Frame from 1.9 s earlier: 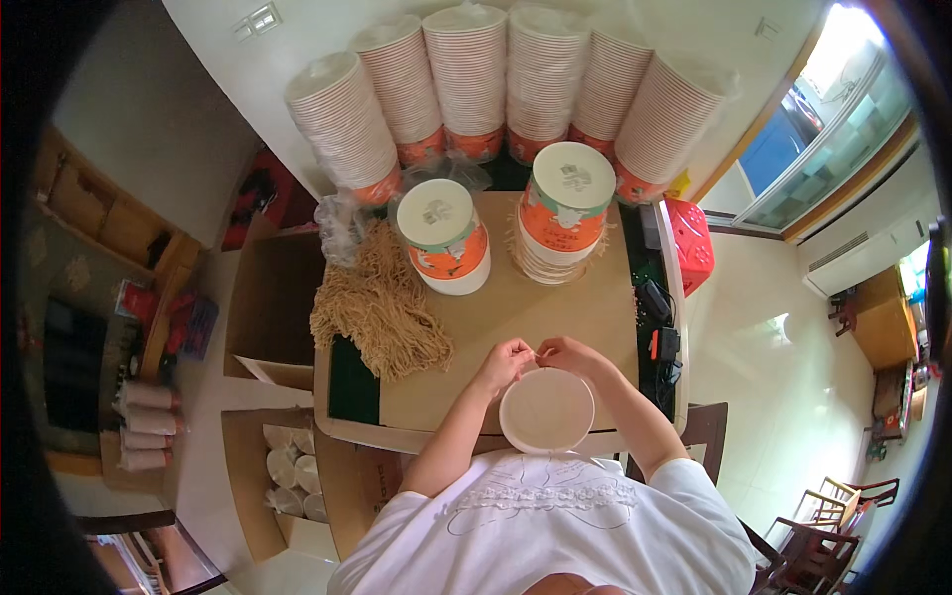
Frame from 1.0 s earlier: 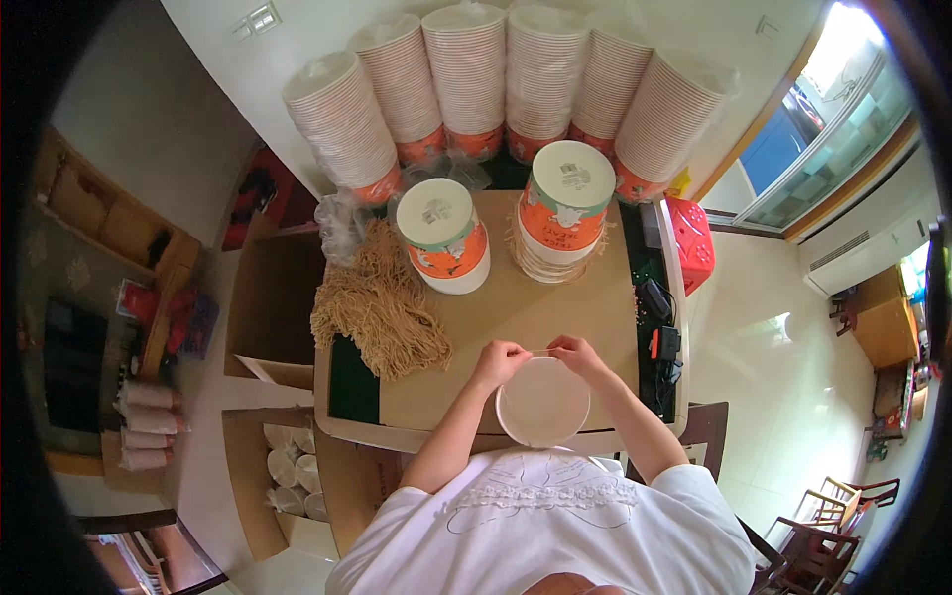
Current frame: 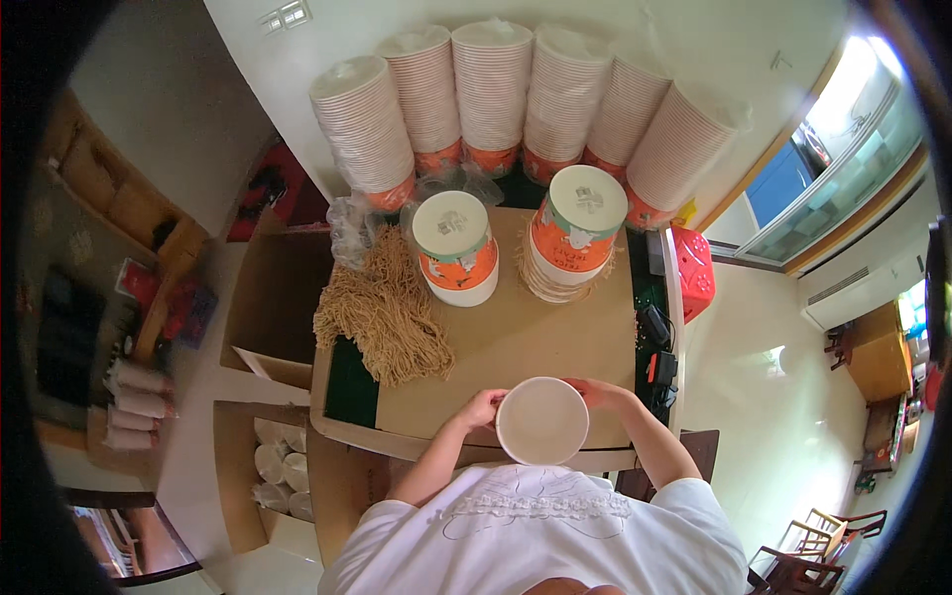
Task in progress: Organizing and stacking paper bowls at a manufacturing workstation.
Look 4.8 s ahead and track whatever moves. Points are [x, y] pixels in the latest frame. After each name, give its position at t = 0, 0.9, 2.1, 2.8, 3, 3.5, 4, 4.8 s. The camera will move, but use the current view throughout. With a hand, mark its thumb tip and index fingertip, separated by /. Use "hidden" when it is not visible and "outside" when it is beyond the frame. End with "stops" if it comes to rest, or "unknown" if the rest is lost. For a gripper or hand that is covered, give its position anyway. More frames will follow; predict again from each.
orange and green paper bowl: [541, 421] [639, 156] [587, 203] [581, 214] stops
left hand: [508, 405]/[518, 397] [519, 349]/[524, 336] [518, 361]/[522, 353] [518, 364]/[522, 357] [521, 366]/[525, 359] [521, 372]/[526, 364] [443, 307]/[442, 296] [426, 300]/[428, 298]
right hand: [565, 395]/[550, 384] [712, 182]/[717, 167] [645, 214]/[638, 197] [627, 237]/[608, 207] [624, 244]/[611, 208] [623, 264]/[610, 210] [529, 305]/[527, 283] [582, 318]/[581, 306]

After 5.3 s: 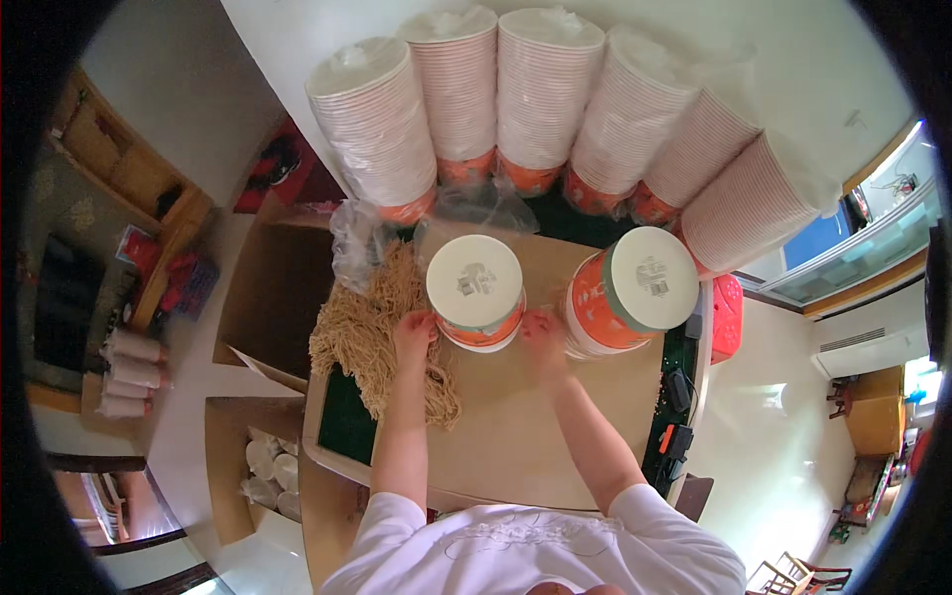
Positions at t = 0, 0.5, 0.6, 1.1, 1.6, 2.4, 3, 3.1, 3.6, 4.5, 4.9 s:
orange and green paper bowl: [476, 289] [467, 283] [471, 288] [470, 281] [451, 314] [552, 426] stops
piece of tan twine: hidden hidden hidden hidden hidden hidden [506, 486] [509, 489] [591, 481] [547, 483] [539, 481]
left hand: [426, 314]/[427, 314] [422, 315]/[425, 318] [423, 314]/[427, 318] [425, 310]/[428, 314] [401, 321]/[405, 309] [456, 382]/[454, 382] [503, 509]/[500, 505] [505, 509]/[502, 504] [487, 508]/[482, 506] [541, 489]/[549, 469] [536, 477]/[535, 479]
right hand: [535, 315]/[530, 315] [522, 314]/[518, 321] [523, 314]/[519, 320] [526, 308]/[521, 313] [546, 328]/[539, 326] [571, 480]/[572, 466] [506, 496]/[499, 497] [508, 498]/[502, 500] [609, 465]/[603, 470] [557, 486]/[558, 485] [548, 486]/[551, 480]

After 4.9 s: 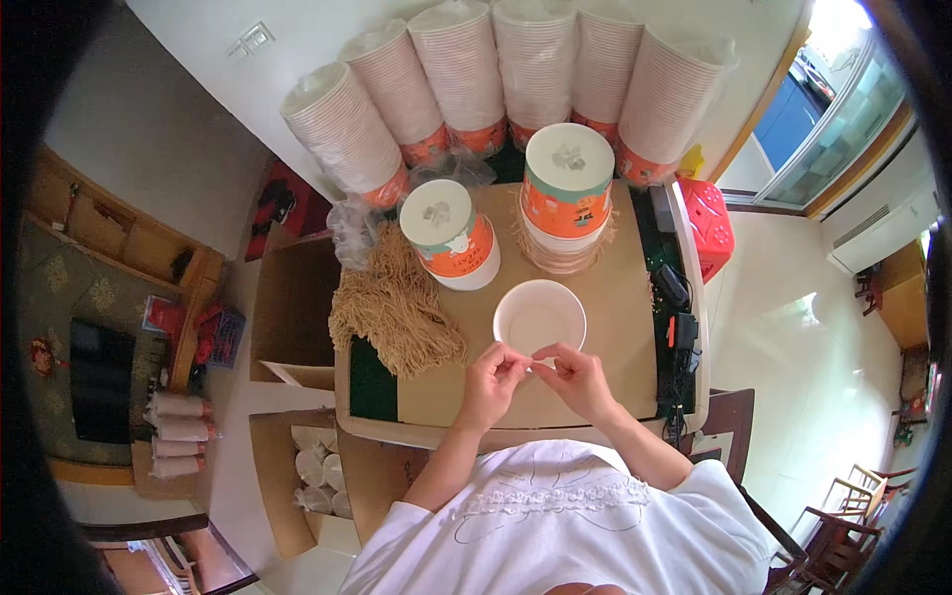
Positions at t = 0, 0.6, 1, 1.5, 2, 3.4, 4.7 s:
orange and green paper bowl: [540, 320] [540, 320] [540, 321] [541, 322] [540, 322] [564, 371] [561, 403]
piece of tan twine: [530, 366] [514, 356] [502, 347] [500, 348] [501, 348] [521, 343] [540, 351]
left hand: [525, 363]/[525, 365] [507, 353]/[510, 360] [494, 350]/[492, 350] [497, 352]/[494, 348] [497, 352]/[494, 348] [506, 341]/[507, 342] [534, 347]/[537, 349]
right hand: [538, 369]/[541, 363] [524, 357]/[523, 353] [514, 345]/[514, 341] [510, 346]/[512, 341] [508, 346]/[511, 344] [538, 333]/[537, 332] [546, 332]/[547, 337]

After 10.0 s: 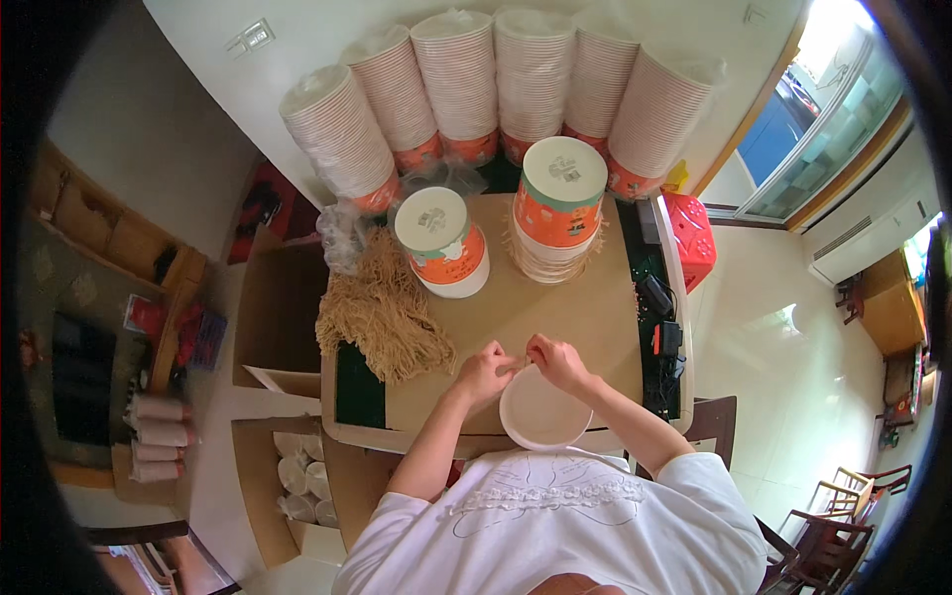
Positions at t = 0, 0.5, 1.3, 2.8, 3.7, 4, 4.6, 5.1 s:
left hand: [514, 373]/[516, 366] [515, 372]/[521, 367] [515, 361]/[522, 365] [521, 365]/[522, 364] [533, 364]/[536, 361] [537, 365]/[539, 357] [542, 365]/[539, 364] [530, 357]/[532, 356]

